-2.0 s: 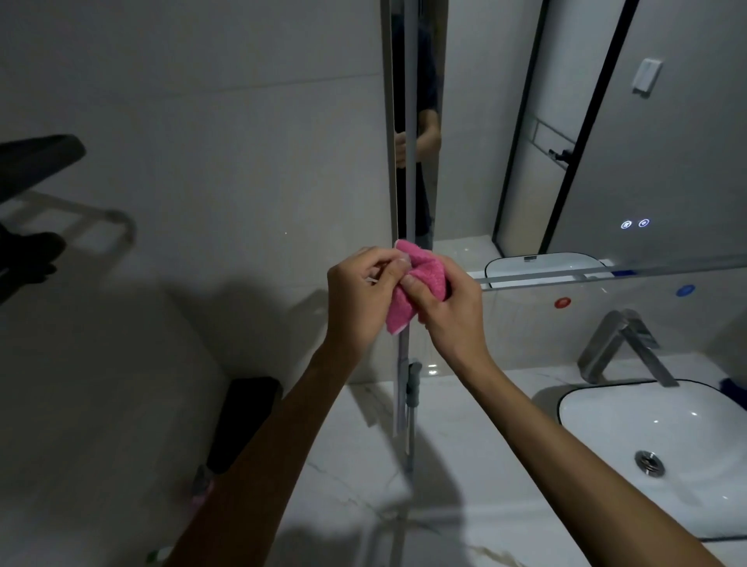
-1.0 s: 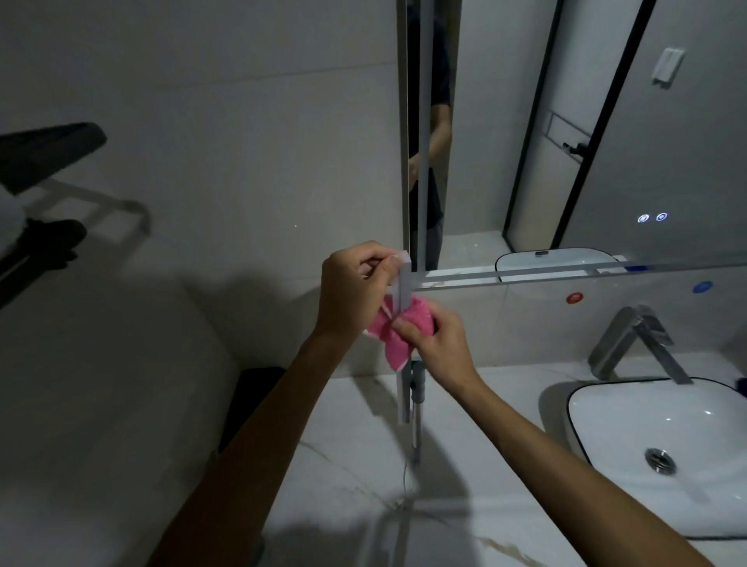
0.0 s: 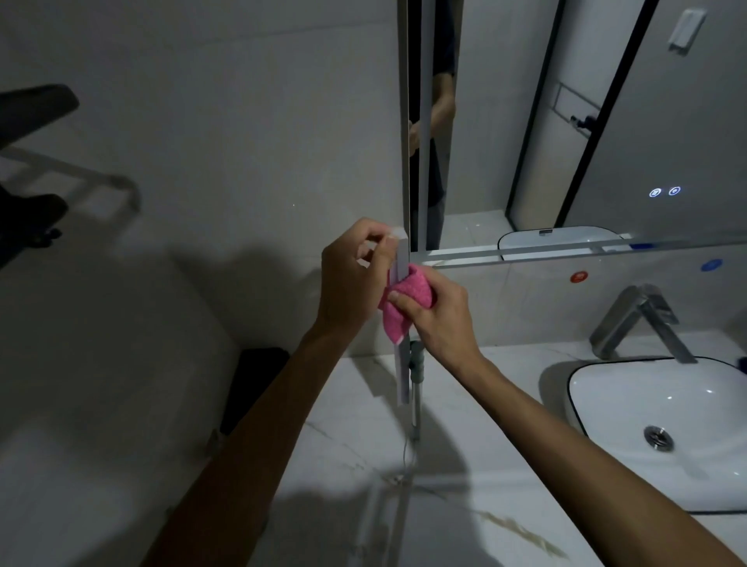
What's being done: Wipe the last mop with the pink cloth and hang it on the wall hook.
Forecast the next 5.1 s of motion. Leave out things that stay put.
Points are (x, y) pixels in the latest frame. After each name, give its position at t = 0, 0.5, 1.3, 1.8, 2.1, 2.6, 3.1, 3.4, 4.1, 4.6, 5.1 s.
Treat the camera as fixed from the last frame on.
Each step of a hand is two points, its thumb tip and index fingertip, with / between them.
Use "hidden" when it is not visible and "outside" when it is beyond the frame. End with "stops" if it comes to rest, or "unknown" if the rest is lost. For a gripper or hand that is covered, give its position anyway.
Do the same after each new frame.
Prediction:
pink cloth: (405, 296) (407, 304) (403, 346) (415, 319) (415, 335) (398, 326) (398, 296) (392, 340) (397, 352) (409, 318) (422, 350)
light blue squeegee mop with white loop: (412, 357) (395, 359) (388, 334) (398, 311) (396, 306) (385, 290) (383, 282) (377, 299) (375, 295) (375, 284) (376, 297)
left hand: (386, 235)/(388, 236) (393, 252)/(382, 256) (387, 294)/(382, 305) (394, 333)/(405, 328) (391, 317)/(396, 307) (379, 294)/(383, 284) (387, 297)/(386, 305) (371, 290)/(375, 292) (366, 286)/(370, 294) (366, 272)/(368, 282) (370, 284)/(369, 294)
right hand: (391, 294)/(396, 270) (398, 305)/(399, 286) (397, 352)/(396, 334) (406, 321)/(406, 298) (412, 344)/(408, 330) (400, 324)/(397, 314) (400, 295)/(393, 286) (401, 342)/(393, 334) (405, 350)/(398, 347) (414, 316)/(408, 311) (429, 354)/(419, 348)

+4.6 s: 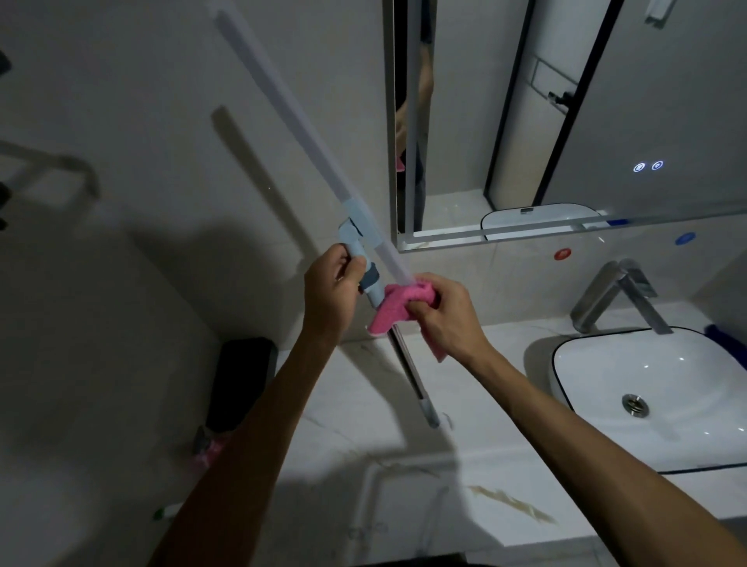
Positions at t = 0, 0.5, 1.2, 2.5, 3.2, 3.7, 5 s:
pink cloth: (403, 303) (417, 335) (422, 329) (375, 332) (377, 328) (387, 384) (400, 420)
light blue squeegee mop with white loop: (366, 269) (368, 283) (370, 295) (360, 282) (363, 292) (352, 306) (385, 336)
left hand: (357, 257)/(359, 268) (362, 270)/(361, 280) (362, 282)/(367, 289) (351, 273)/(357, 273) (357, 288)/(365, 284) (340, 294)/(340, 306) (382, 362)/(381, 351)
right hand: (407, 301)/(402, 296) (423, 339)/(413, 333) (414, 289)/(416, 293) (378, 307)/(375, 296) (375, 311)/(374, 294) (390, 370)/(385, 356) (392, 354)/(417, 369)

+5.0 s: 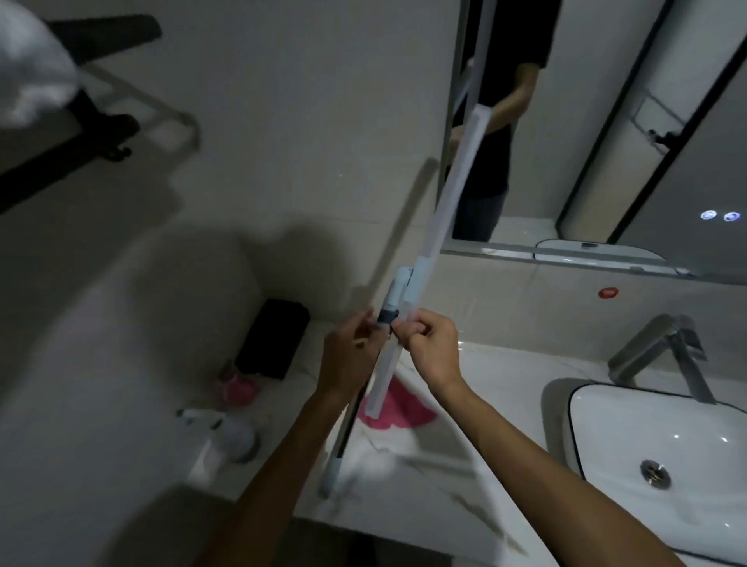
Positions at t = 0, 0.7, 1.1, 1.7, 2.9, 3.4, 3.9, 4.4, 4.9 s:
light blue squeegee mop with white loop: (392, 309) (346, 442) outside outside hidden hidden hidden hidden hidden
left hand: (383, 330)/(385, 320) (311, 554)/outside outside outside unknown
right hand: (395, 326)/(412, 344) (359, 439)/(357, 447) outside outside unknown

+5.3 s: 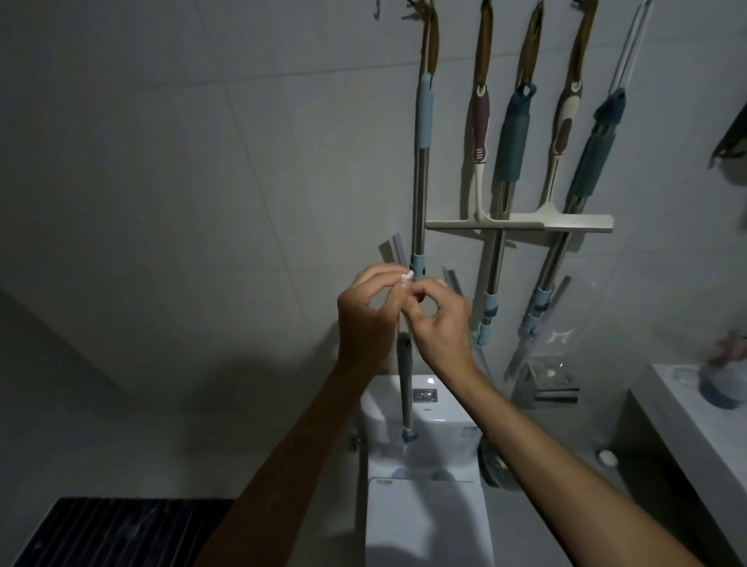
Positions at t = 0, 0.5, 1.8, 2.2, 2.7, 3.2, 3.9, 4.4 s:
light blue squeegee mop with white loop: (406, 392) (426, 408) (420, 365) (402, 307) (380, 245) (380, 187) (377, 184) (383, 197)
left hand: (395, 284)/(405, 279) (403, 309)/(413, 300) (399, 251)/(407, 253) (386, 159)/(396, 152) (366, 80)/(370, 71) (364, 31)/(365, 25) (368, 31)/(368, 24) (363, 111)/(357, 94)
right hand: (402, 292)/(399, 299) (414, 293)/(410, 297) (414, 251)/(407, 257) (398, 148)/(392, 148) (386, 67)/(382, 72) (389, 19)/(382, 20) (389, 20)/(382, 23) (395, 89)/(396, 71)

